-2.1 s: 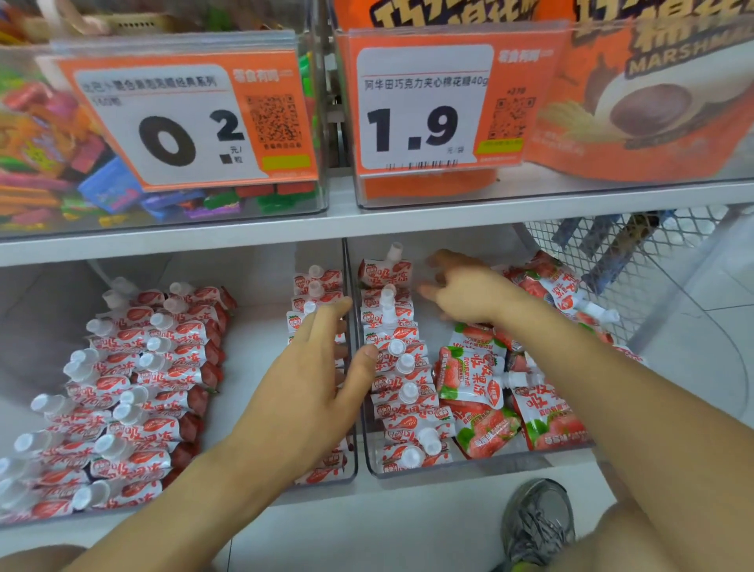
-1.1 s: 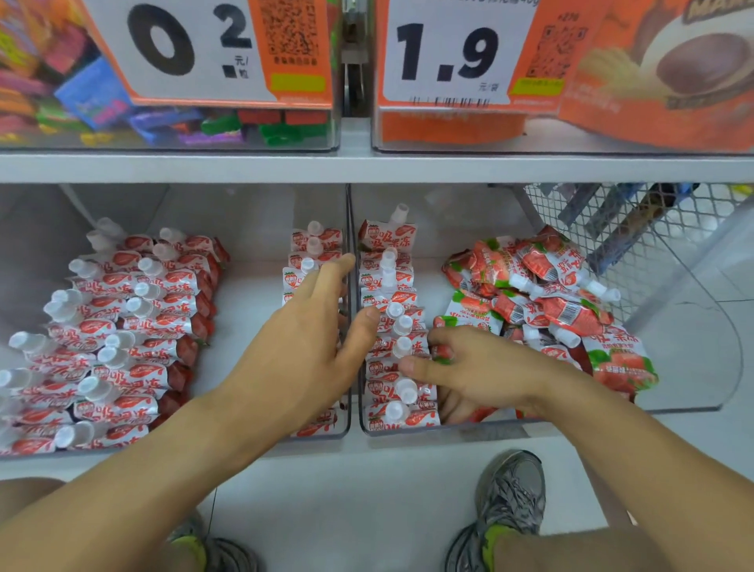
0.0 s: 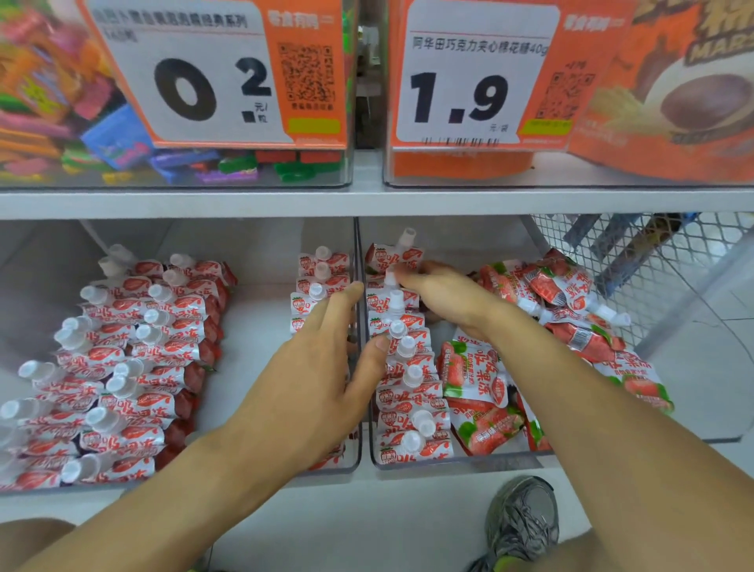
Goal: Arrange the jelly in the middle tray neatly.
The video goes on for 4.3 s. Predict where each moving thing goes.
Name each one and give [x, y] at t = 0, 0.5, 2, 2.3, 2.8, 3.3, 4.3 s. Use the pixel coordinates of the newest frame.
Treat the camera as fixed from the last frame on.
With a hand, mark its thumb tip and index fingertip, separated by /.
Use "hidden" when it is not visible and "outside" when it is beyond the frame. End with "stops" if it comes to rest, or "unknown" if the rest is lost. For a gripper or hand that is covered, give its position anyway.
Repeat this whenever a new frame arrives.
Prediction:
left hand: [393, 339]/[373, 277] [399, 349]/[372, 278] [402, 356]/[373, 275] stops
right hand: [385, 262]/[383, 277] [402, 246]/[411, 266] [391, 257]/[404, 282] [390, 289]/[404, 256] [382, 281]/[398, 280] [390, 322]/[399, 310] [391, 310]/[398, 314]

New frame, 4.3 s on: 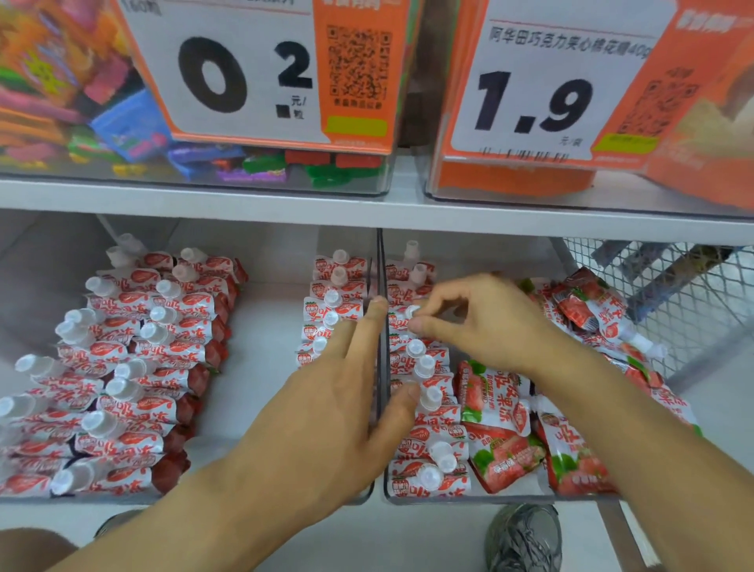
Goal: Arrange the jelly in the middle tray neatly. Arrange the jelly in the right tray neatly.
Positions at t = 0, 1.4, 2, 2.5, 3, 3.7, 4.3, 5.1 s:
red and white jelly pouch: [494, 397] [494, 397] [494, 397] [494, 397] [498, 382] [490, 357] [428, 358] [404, 345]
red and white jelly pouch: hidden hidden [631, 312] [612, 343] [636, 320] [605, 349] [505, 364] [477, 360]
red and white jelly pouch: [505, 458] [505, 458] [505, 458] [505, 458] [505, 458] [505, 458] [505, 458] [489, 439]
left hand: [428, 389]/[394, 284] [396, 389]/[384, 285] [448, 316]/[429, 291] [489, 344]/[463, 311] [502, 387]/[477, 372] [491, 319]/[479, 328] [527, 372]/[478, 331] [476, 368]/[454, 319]
right hand: [410, 325]/[418, 329] [413, 286]/[395, 297] [559, 398]/[554, 344] [587, 393]/[575, 338] [645, 325]/[642, 306] [618, 328]/[614, 320] [513, 325]/[475, 323] [495, 460]/[487, 390]

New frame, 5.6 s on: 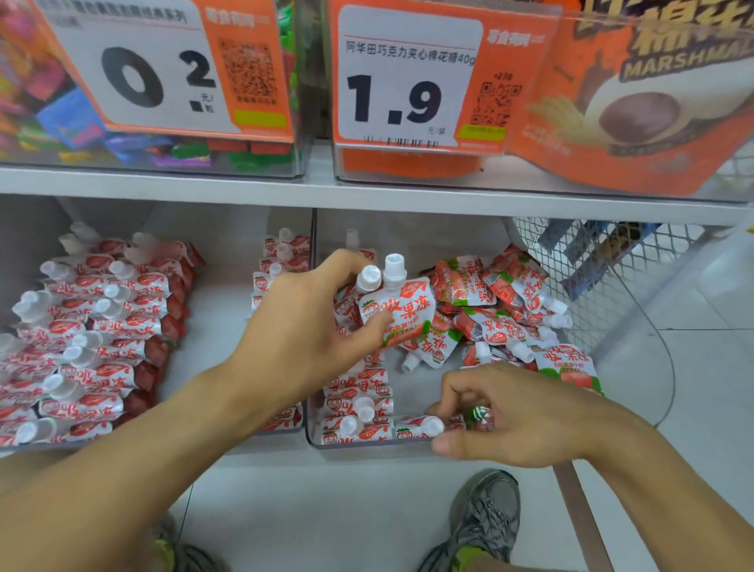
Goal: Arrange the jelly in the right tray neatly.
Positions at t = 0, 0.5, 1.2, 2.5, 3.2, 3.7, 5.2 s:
red and white jelly pouch: [351, 307] [396, 311] [438, 338] [420, 372] [419, 378] stops
red and white jelly pouch: [399, 311] [437, 333] [423, 403] stops
red and white jelly pouch: [434, 342] [434, 342] [434, 342] [434, 342] [414, 338] [422, 318] [429, 353]
left hand: [394, 317]/[379, 276] [440, 331]/[429, 289] [440, 337]/[424, 333] [459, 382]/[442, 376] [329, 348]/[340, 282] [333, 341]/[342, 287] [441, 332]/[443, 310]
right hand: [433, 447]/[441, 426] [434, 363]/[431, 302] [447, 372]/[440, 375] [434, 370]/[449, 383] [438, 341]/[395, 308] [421, 329]/[426, 301] [479, 419]/[497, 365]

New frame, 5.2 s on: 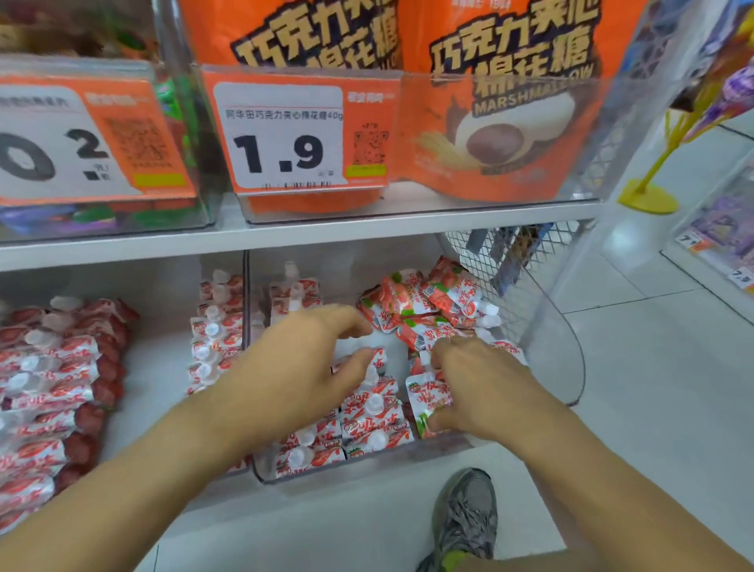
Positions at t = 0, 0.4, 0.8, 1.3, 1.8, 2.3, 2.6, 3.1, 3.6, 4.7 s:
red and white jelly pouch: [426, 334] [427, 335] [432, 324] [361, 346] stops
red and white jelly pouch: [429, 403] [429, 403] [429, 403] [429, 403] [436, 400] [406, 300] [316, 308] [304, 313] [309, 304] [349, 300]
red and white jelly pouch: [404, 296] [404, 296] [404, 296] [404, 296] [404, 296] [389, 309] [382, 316] [358, 325] [350, 329] [356, 334]
left hand: [373, 347]/[374, 326] [398, 377]/[383, 355] [389, 370]/[378, 353] [363, 374]/[360, 299] [367, 388]/[374, 328] [400, 361]/[390, 271] [341, 336]/[329, 297] [320, 333]/[323, 297] [313, 320]/[319, 284] [262, 331]/[258, 286]
right hand: [428, 421]/[438, 367] [416, 403]/[426, 322] [453, 308]/[438, 299] [348, 346]/[353, 338] [423, 415]/[404, 346] [402, 318]/[409, 288] [394, 300]/[392, 265] [368, 314]/[343, 310] [350, 328]/[326, 268] [339, 295]/[339, 288]

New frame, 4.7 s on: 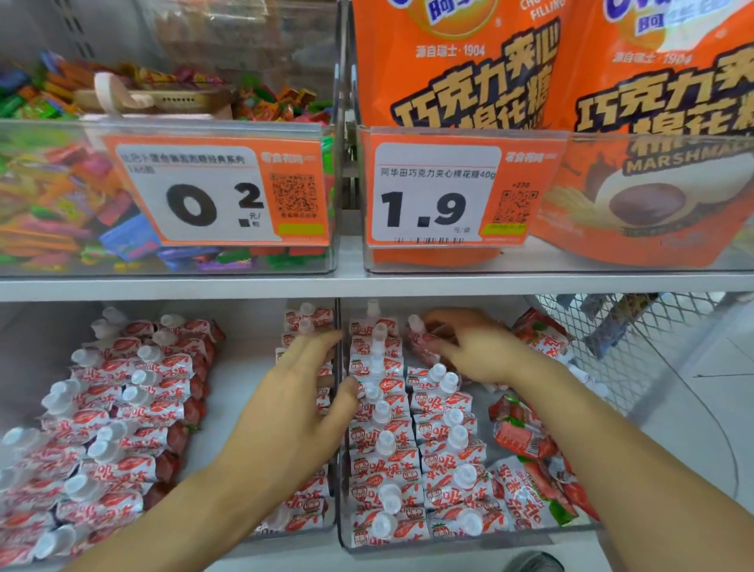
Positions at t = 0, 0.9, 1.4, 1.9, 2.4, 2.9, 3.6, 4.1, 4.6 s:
red and white jelly pouch: [429, 346] [429, 366] [429, 365] [429, 365] [429, 365] hidden hidden hidden hidden
red and white jelly pouch: [543, 335] [543, 335] [542, 341] [429, 342] [448, 338] stops
red and white jelly pouch: hidden hidden [500, 363] [498, 358] [496, 353] [525, 347] [454, 344] [418, 366] [416, 369]
red and white jelly pouch: hidden hidden hidden hidden hidden hidden hidden [469, 352] [475, 369]
left hand: [357, 379]/[354, 329] [362, 371]/[350, 325] [357, 359]/[345, 316] [351, 358]/[347, 317] [376, 349]/[375, 317] [511, 368]/[501, 317] [464, 368]/[444, 315] [423, 383]/[421, 359] [428, 385]/[422, 350]
right hand: [421, 340]/[420, 332] [471, 377]/[412, 349] [533, 342]/[541, 348] [419, 337]/[421, 335] [480, 365]/[483, 319] [511, 342]/[536, 323] [454, 372]/[454, 308] [463, 376]/[461, 314] [478, 394]/[473, 342]

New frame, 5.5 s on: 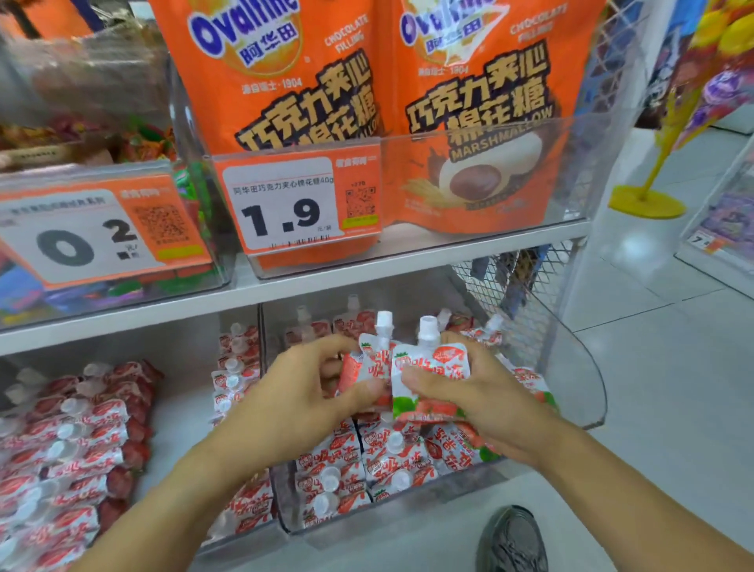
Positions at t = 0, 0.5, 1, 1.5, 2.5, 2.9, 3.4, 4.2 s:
red and white jelly pouch: [366, 372] [417, 361] [365, 349] [368, 349] [359, 357] [359, 357] [359, 357] hidden
red and white jelly pouch: [431, 380] [466, 371] [453, 430] stops
red and white jelly pouch: [451, 324] [451, 324] [444, 320] [377, 309] [343, 341] [343, 340] [342, 339] [361, 340]
left hand: [387, 383]/[372, 355] [425, 376]/[424, 350] [374, 325]/[366, 310] [365, 344]/[363, 338] [277, 385]/[265, 332] [279, 380]/[263, 329] [282, 385]/[265, 330] [416, 392]/[412, 372]
right hand: [398, 378]/[405, 361] [442, 396]/[431, 347] [448, 318]/[459, 318] [372, 315]/[363, 309] [355, 316]/[361, 317] [347, 321]/[351, 300] [354, 335]/[367, 331] [426, 430]/[428, 397]

